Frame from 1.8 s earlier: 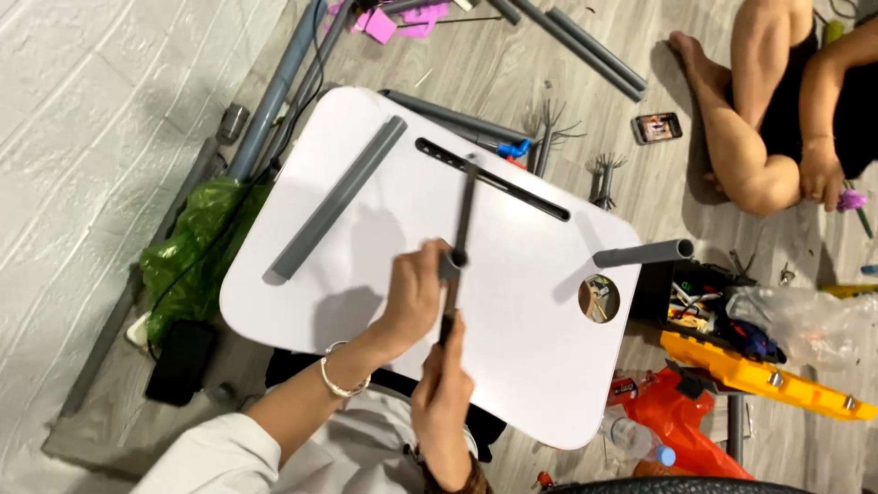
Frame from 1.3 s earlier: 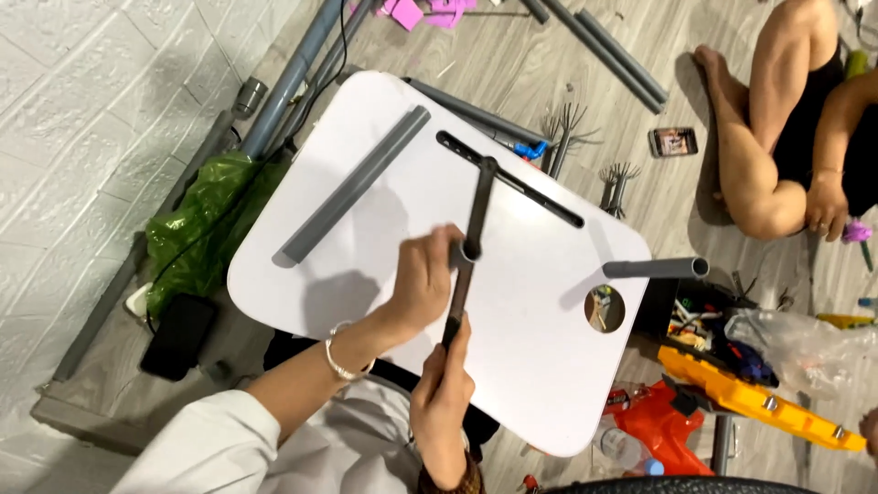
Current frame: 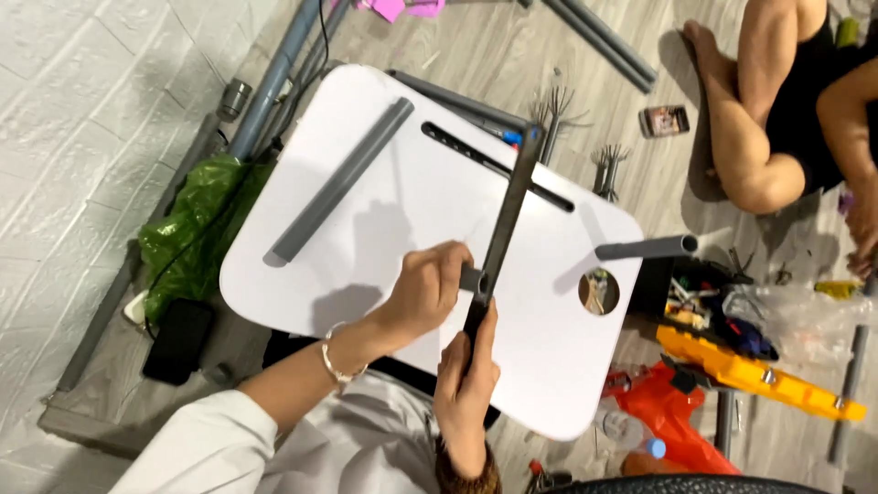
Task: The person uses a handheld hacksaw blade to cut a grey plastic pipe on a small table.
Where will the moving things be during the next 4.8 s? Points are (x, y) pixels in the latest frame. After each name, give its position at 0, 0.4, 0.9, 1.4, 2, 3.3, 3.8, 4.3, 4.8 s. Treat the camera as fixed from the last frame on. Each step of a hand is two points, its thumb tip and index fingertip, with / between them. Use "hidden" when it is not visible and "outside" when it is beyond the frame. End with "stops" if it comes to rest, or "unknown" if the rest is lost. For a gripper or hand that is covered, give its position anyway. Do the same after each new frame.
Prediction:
hacksaw blade with black handle: (503, 228) (481, 242) (495, 234) (502, 239) (512, 229) (506, 227) (476, 244) (511, 232) (498, 238)
grey plastic pipe: (460, 277) (457, 263) (463, 270) (467, 273) (476, 269) (472, 266) (457, 246) (476, 275) (463, 261)
left hand: (462, 256)/(464, 275) (456, 242)/(462, 269) (460, 246)/(466, 264) (464, 245)/(465, 269) (467, 239)/(470, 261) (473, 246)/(474, 267) (461, 230)/(466, 256) (479, 253)/(477, 276) (448, 230)/(463, 269)
right hand: (461, 337)/(495, 299) (452, 336)/(481, 300) (460, 324)/(488, 285) (465, 329)/(493, 295) (462, 326)/(494, 290) (464, 323)/(491, 287) (452, 334)/(477, 297) (466, 326)/(490, 292) (452, 333)/(467, 300)

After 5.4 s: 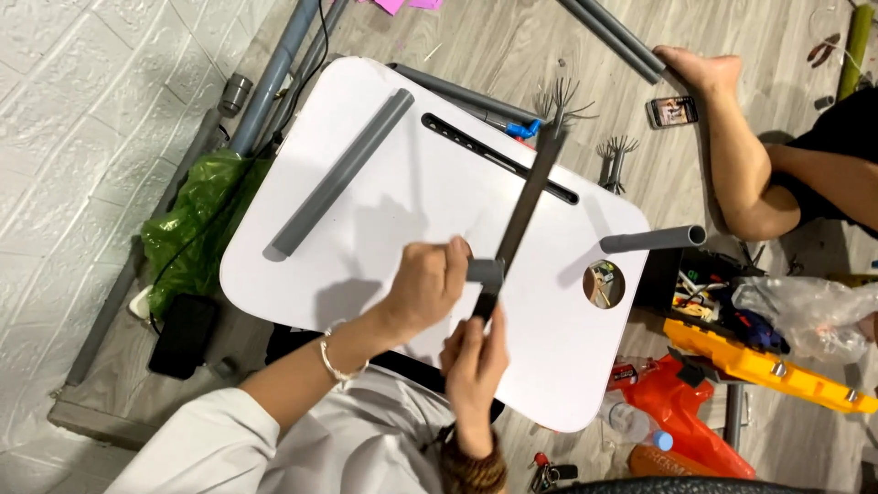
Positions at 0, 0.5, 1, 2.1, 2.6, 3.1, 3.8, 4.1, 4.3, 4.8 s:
hacksaw blade with black handle: (519, 222) (515, 234) (510, 233) (484, 236) (487, 234) (492, 228) (472, 227) (474, 221) (472, 220) (482, 228)
grey plastic pipe: (468, 270) (465, 268) (463, 268) (454, 256) (455, 249) (460, 259) (447, 253) (448, 255) (444, 254) (451, 254)
left hand: (454, 226)/(458, 263) (461, 227)/(466, 261) (459, 221)/(464, 262) (452, 218)/(464, 253) (452, 210)/(458, 245) (457, 212)/(461, 245) (447, 210)/(451, 247) (447, 216)/(453, 253) (436, 214)/(443, 248) (442, 209)/(449, 243)
right hand: (468, 321)/(477, 291) (464, 321)/(475, 292) (466, 331)/(479, 299) (451, 342)/(472, 312) (456, 336)/(470, 307) (460, 329)/(468, 303) (451, 321)/(444, 314) (452, 316)/(440, 318) (452, 315)/(437, 319) (453, 322)/(441, 329)

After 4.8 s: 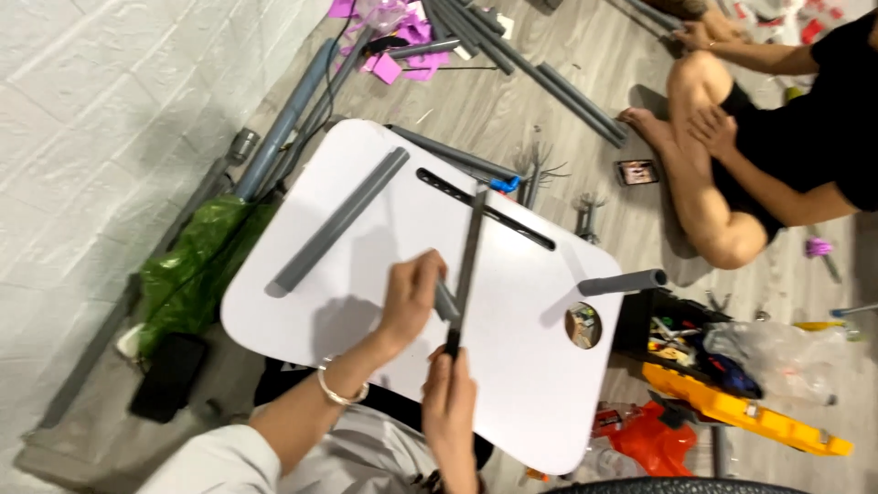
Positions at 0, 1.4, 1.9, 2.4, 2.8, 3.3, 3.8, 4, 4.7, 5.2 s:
hacksaw blade with black handle: (466, 270) (456, 297) (448, 284) (467, 274) (454, 286) (469, 275) (474, 268) (477, 274) (442, 277) (452, 281)
grey plastic pipe: (439, 294) (434, 282) (427, 274) (438, 293) (435, 277) (446, 288) (444, 292) (446, 298) (420, 279) (425, 300)
left hand: (431, 253)/(437, 283) (426, 255)/(438, 285) (414, 236)/(427, 269) (422, 252)/(437, 283) (428, 246)/(445, 278) (440, 253)/(449, 287) (437, 262)/(448, 301) (433, 262)/(447, 301) (419, 243)/(426, 277) (418, 256)/(421, 295)
right hand: (441, 357)/(429, 365) (431, 376)/(421, 382) (433, 368)/(425, 376) (437, 366)/(430, 377) (437, 371)/(433, 375) (439, 365)/(436, 369) (444, 355)/(433, 366) (444, 358)/(431, 369) (430, 359)/(419, 373) (430, 362)/(419, 375)

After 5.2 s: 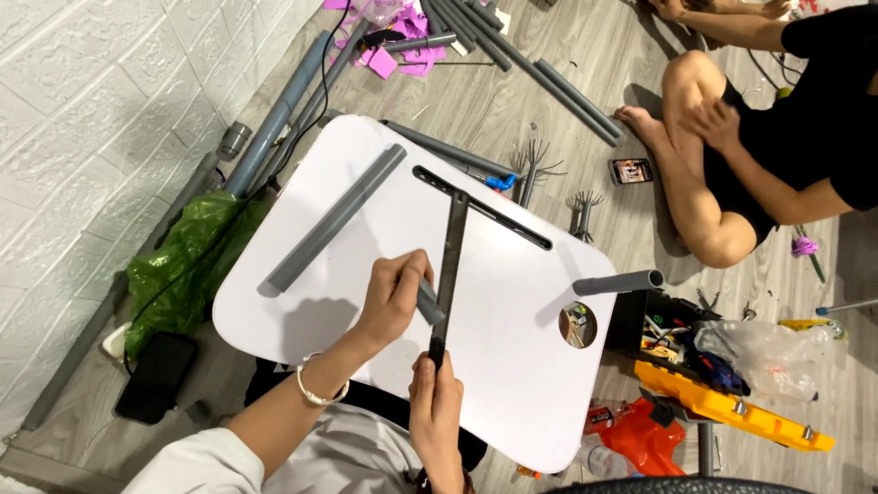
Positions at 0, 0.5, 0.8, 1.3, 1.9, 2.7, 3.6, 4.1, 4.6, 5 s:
hacksaw blade with black handle: (449, 277) (435, 275) (420, 277) (435, 269) (436, 264) (455, 281) (477, 269) (485, 266) (453, 275) (433, 293)
grey plastic pipe: (423, 295) (420, 286) (408, 286) (418, 291) (417, 288) (435, 275) (446, 298) (448, 299) (426, 296) (418, 278)
left hand: (417, 250)/(418, 290) (416, 248)/(430, 283) (404, 253)/(412, 287) (408, 247)/(416, 283) (408, 246)/(417, 282) (427, 237)/(437, 273) (442, 259)/(445, 297) (447, 268)/(447, 304) (420, 257)/(420, 295) (410, 235)/(421, 274)
right hand: (424, 357)/(413, 370) (417, 355)/(408, 362) (412, 359)/(405, 362) (418, 352)/(410, 357) (419, 346)/(411, 353) (426, 362)/(424, 361) (435, 344)/(426, 353) (443, 345)/(427, 363) (427, 358)/(415, 374) (409, 370)/(400, 383)

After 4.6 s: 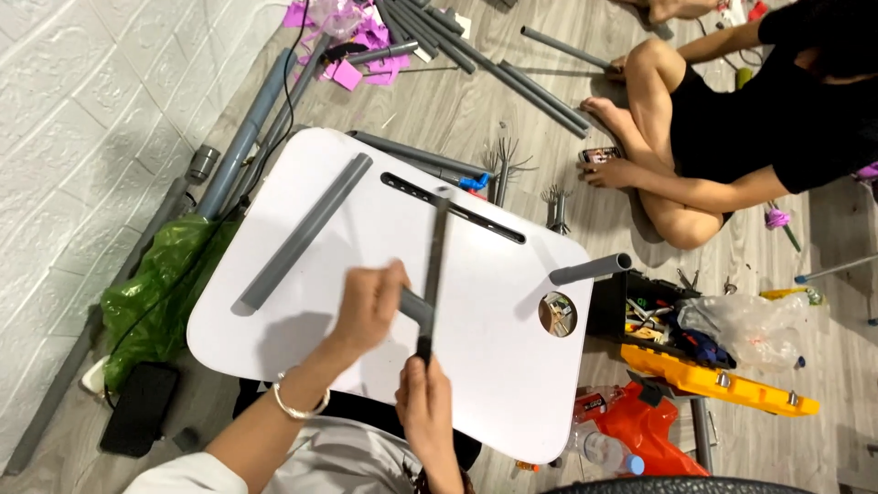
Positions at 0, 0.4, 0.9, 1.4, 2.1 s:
hacksaw blade with black handle: (434, 277) (416, 297) (430, 302) (444, 305) (431, 299)
grey plastic pipe: (406, 301) (396, 284) (403, 291) (411, 302) (402, 295)
left hand: (396, 262)/(401, 301) (383, 241)/(399, 280) (393, 249)/(410, 288) (407, 257)/(414, 296) (396, 253)/(400, 289)
right hand: (414, 362)/(405, 380) (398, 377)/(391, 390) (410, 379)/(405, 392) (414, 379)/(408, 397) (412, 382)/(405, 400)

